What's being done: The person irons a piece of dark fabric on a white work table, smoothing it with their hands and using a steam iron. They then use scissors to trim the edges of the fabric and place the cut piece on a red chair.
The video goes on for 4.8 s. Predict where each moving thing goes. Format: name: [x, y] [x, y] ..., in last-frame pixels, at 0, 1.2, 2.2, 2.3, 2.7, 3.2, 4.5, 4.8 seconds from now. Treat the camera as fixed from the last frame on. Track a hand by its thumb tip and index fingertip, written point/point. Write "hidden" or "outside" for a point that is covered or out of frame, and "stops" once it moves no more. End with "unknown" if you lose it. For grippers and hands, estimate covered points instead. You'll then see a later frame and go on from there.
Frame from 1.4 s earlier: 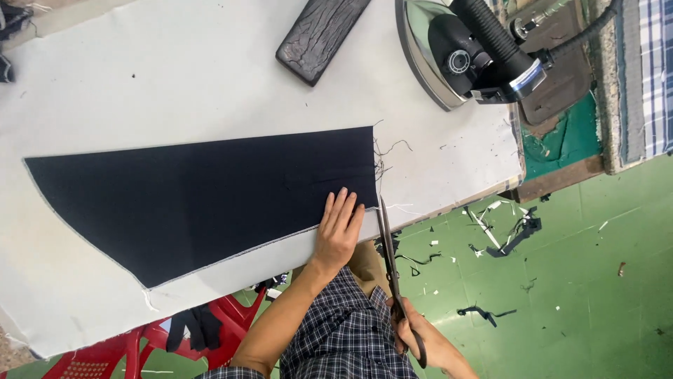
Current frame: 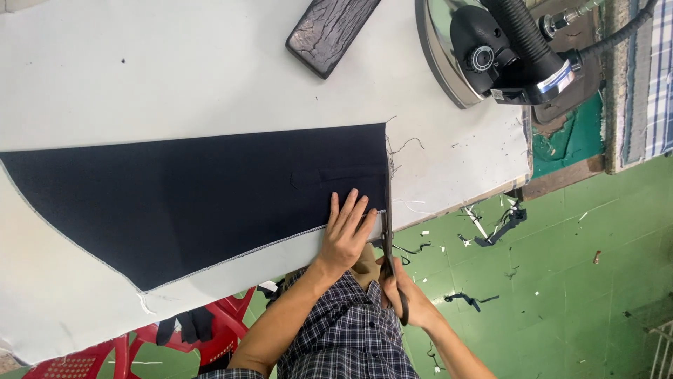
large black tailor's scissors: [388, 242] [390, 234] [389, 217] [389, 216] [402, 220] [426, 207] outside outside
dark sleeve-shaped fabric piece: [200, 200] [200, 200] [200, 200] [200, 200] [200, 200] [200, 200] [226, 188] [234, 204]
left hand: [370, 215]/[374, 212] [370, 216]/[374, 214] [365, 221]/[376, 214] [365, 221]/[375, 214] [365, 221]/[375, 213] [368, 219]/[375, 214] [144, 145]/[99, 113] [68, 216]/[77, 222]
right hand: [385, 279]/[374, 268] [388, 271]/[378, 266] [389, 248]/[373, 247] [387, 246]/[373, 247] [413, 253]/[394, 254] [436, 239]/[434, 252] [274, 119]/[249, 71] [305, 122]/[307, 107]

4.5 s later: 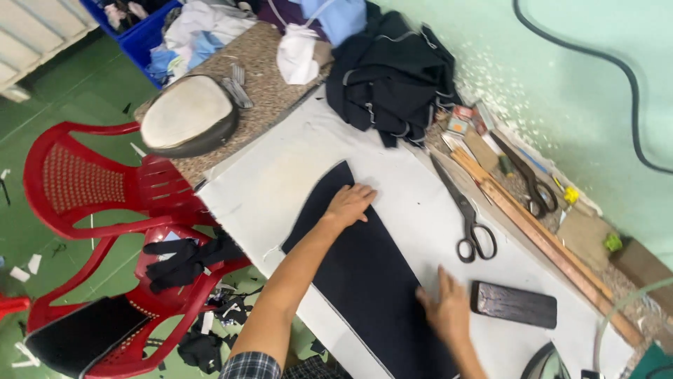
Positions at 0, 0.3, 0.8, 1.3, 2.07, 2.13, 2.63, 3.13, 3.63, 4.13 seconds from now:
dark sleeve-shaped fabric piece: [368, 279] [369, 291] [40, 266] outside [52, 354] [52, 354] hidden hidden hidden hidden
left hand: [364, 218]/[374, 194] [325, 203]/[322, 208] outside outside [132, 338]/[124, 315] [150, 325]/[145, 302] [338, 311]/[346, 281] [375, 295]/[386, 267] [383, 292]/[393, 262] [441, 340]/[456, 317]
right hand: [423, 291]/[445, 267] [430, 311]/[438, 307] [188, 267]/[172, 265] [81, 343]/[88, 338] [176, 316]/[186, 296] [199, 314]/[213, 295] [351, 307]/[376, 298] outside outside [582, 373]/outside

